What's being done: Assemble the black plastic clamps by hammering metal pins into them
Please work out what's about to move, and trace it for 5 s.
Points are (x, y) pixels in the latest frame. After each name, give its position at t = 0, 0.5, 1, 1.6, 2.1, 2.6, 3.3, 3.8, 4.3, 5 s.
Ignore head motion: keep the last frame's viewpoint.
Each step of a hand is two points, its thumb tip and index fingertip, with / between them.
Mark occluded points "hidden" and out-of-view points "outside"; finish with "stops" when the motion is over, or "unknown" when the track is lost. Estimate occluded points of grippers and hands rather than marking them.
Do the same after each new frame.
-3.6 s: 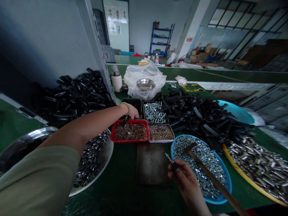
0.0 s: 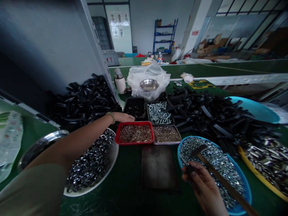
bolt with black plastic end: (187, 166) (188, 166) (184, 165) (184, 169) (183, 170) (173, 179) outside outside outside outside
black plastic clamp lever: hidden hidden hidden hidden hidden (84, 113) (146, 213) (149, 214) (160, 208) outside
left hand: (135, 123)/(135, 123) (125, 122)/(121, 121) (131, 117)/(131, 115) (144, 120)/(145, 124) unknown
right hand: (192, 170)/(189, 165) (193, 171)/(191, 165) (188, 170)/(186, 164) (187, 174)/(185, 166) (187, 176)/(186, 166) (179, 191)/(177, 181) outside outside outside outside/(178, 214)

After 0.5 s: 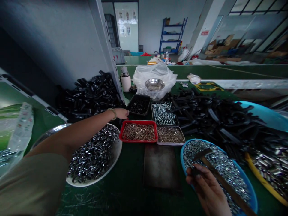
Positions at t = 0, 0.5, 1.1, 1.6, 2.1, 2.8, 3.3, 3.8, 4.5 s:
bolt with black plastic end: (192, 169) (188, 167) (188, 171) (187, 171) (177, 180) outside outside outside outside
black plastic clamp lever: hidden hidden hidden hidden (92, 109) (149, 210) (153, 211) (163, 206) outside
left hand: (129, 120)/(126, 119) (136, 116)/(135, 113) (148, 119)/(149, 124) unknown
right hand: (197, 174)/(195, 167) (192, 173)/(190, 166) (191, 176)/(189, 168) (191, 178)/(189, 168) (183, 192)/(181, 182) outside outside outside outside/(180, 214)

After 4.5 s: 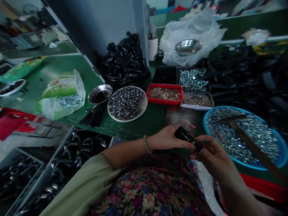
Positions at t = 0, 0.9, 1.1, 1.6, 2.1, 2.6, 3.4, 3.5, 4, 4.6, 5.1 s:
wooden-handled hammer: (251, 145) (251, 145) (251, 145) (251, 145) (251, 145) (243, 128) (229, 116) (239, 117) (273, 147) stops
black plastic clamp lever: (184, 136) (181, 117) (181, 122) (183, 122) (182, 122) (183, 122) (182, 125) (186, 120) (185, 112) (180, 116) (177, 113)
shiny metal sleeve: hidden hidden hidden hidden hidden hidden hidden hidden hidden (224, 117) (187, 112)
left hand: (197, 150)/(196, 129) (180, 125)/(187, 117) (181, 128)/(189, 121) (182, 128)/(185, 118) (182, 128)/(183, 115) (182, 128)/(183, 116) (184, 127)/(190, 120) (187, 122)/(191, 118) (195, 106)/(186, 96) (188, 106)/(180, 102) (188, 116)/(182, 96)
right hand: (198, 148)/(198, 140) (175, 94)/(175, 94) (171, 93)/(171, 93) (180, 97)/(177, 97) (189, 118)/(183, 113) (231, 127)/(237, 121) (223, 122)/(223, 118) (230, 122)/(233, 119) outside (220, 117)/(220, 114) (190, 111)/(189, 109)

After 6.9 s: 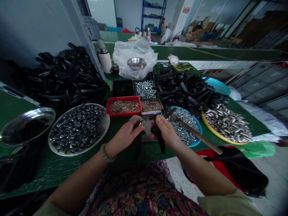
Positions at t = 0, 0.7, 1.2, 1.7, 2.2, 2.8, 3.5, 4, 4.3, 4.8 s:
wooden-handled hammer: (194, 131) (194, 131) (194, 131) (194, 131) (194, 131) (194, 131) (178, 120) (166, 129) (177, 128) (169, 129)
black plastic clamp lever: (139, 139) (141, 137) (124, 127) (138, 132) (138, 132) (143, 131) (144, 133) (145, 134) (139, 119) (144, 134)
curved black plastic clamp frame: (159, 136) (161, 153) (139, 122) (142, 121) (142, 121) (146, 122) (148, 123) (142, 123) (142, 114) (145, 125)
shiny metal sleeve: (141, 124) (147, 127) (134, 124) (148, 127) (148, 127) (149, 128) (150, 128) (149, 128) (146, 117) (150, 131)
left hand: (143, 125)/(143, 124) (149, 131)/(149, 128) (135, 128)/(136, 119) (132, 109)/(134, 109) (125, 101)/(127, 98) (140, 124)/(143, 122) (144, 126)/(145, 124) (140, 134)/(144, 124) (140, 120)/(143, 120) (141, 135)/(145, 125)
right hand: (155, 118)/(153, 124) (151, 124)/(152, 133) (141, 107)/(137, 114) (133, 103)/(133, 102) (138, 106)/(136, 107) (151, 124)/(151, 125) (177, 123)/(176, 118) (165, 132)/(161, 123) (169, 128)/(167, 116) (167, 131)/(164, 121)

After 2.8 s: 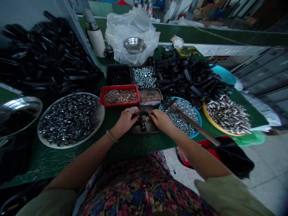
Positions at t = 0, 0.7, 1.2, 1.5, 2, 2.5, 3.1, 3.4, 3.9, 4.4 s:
wooden-handled hammer: (192, 122) (178, 111) (165, 121) (177, 121) (168, 122) (178, 120) (180, 106) stops
black plastic clamp lever: (140, 123) (142, 125) (142, 125) (136, 110) (141, 126) (142, 127) (138, 119) stops
curved black plastic clamp frame: (144, 113) (146, 114) (140, 114) (139, 105) (142, 116) (142, 116) (146, 124) stops
shiny metal sleeve: (147, 119) (147, 120) (147, 120) (144, 108) (148, 123) (148, 122) (143, 115) stops
left hand: (137, 116)/(140, 113) (142, 117)/(142, 116) (137, 126)/(141, 116) (137, 111)/(140, 111) (138, 127)/(142, 117) (136, 128)/(143, 119) (137, 116)/(134, 118) (147, 92)/(146, 93) (146, 95)/(148, 95) (141, 116)/(141, 117)
right hand: (149, 115)/(149, 116) (176, 115)/(175, 109) (163, 124)/(160, 115) (168, 120)/(166, 108) (166, 123)/(163, 112) (174, 124)/(173, 113) (150, 95)/(151, 95) (151, 95)/(151, 94) (151, 102)/(148, 102) (146, 111)/(145, 112)

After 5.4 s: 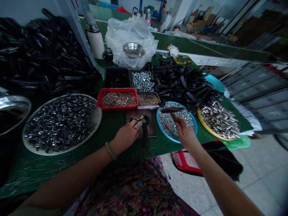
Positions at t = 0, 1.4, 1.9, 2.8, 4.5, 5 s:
wooden-handled hammer: (177, 121) (166, 122) (170, 124) (174, 131) hidden hidden
black plastic clamp lever: (134, 121) (135, 126) (135, 126) (137, 126) (132, 128) (135, 130)
left hand: (139, 131)/(141, 125) (147, 97)/(147, 99) (146, 98)/(146, 99) (144, 117)/(145, 118) (18, 106)/(11, 111) (51, 103)/(51, 99)
right hand: (175, 123)/(172, 117) (163, 126)/(160, 116) (168, 127)/(166, 120) (170, 130)/(167, 123) unknown

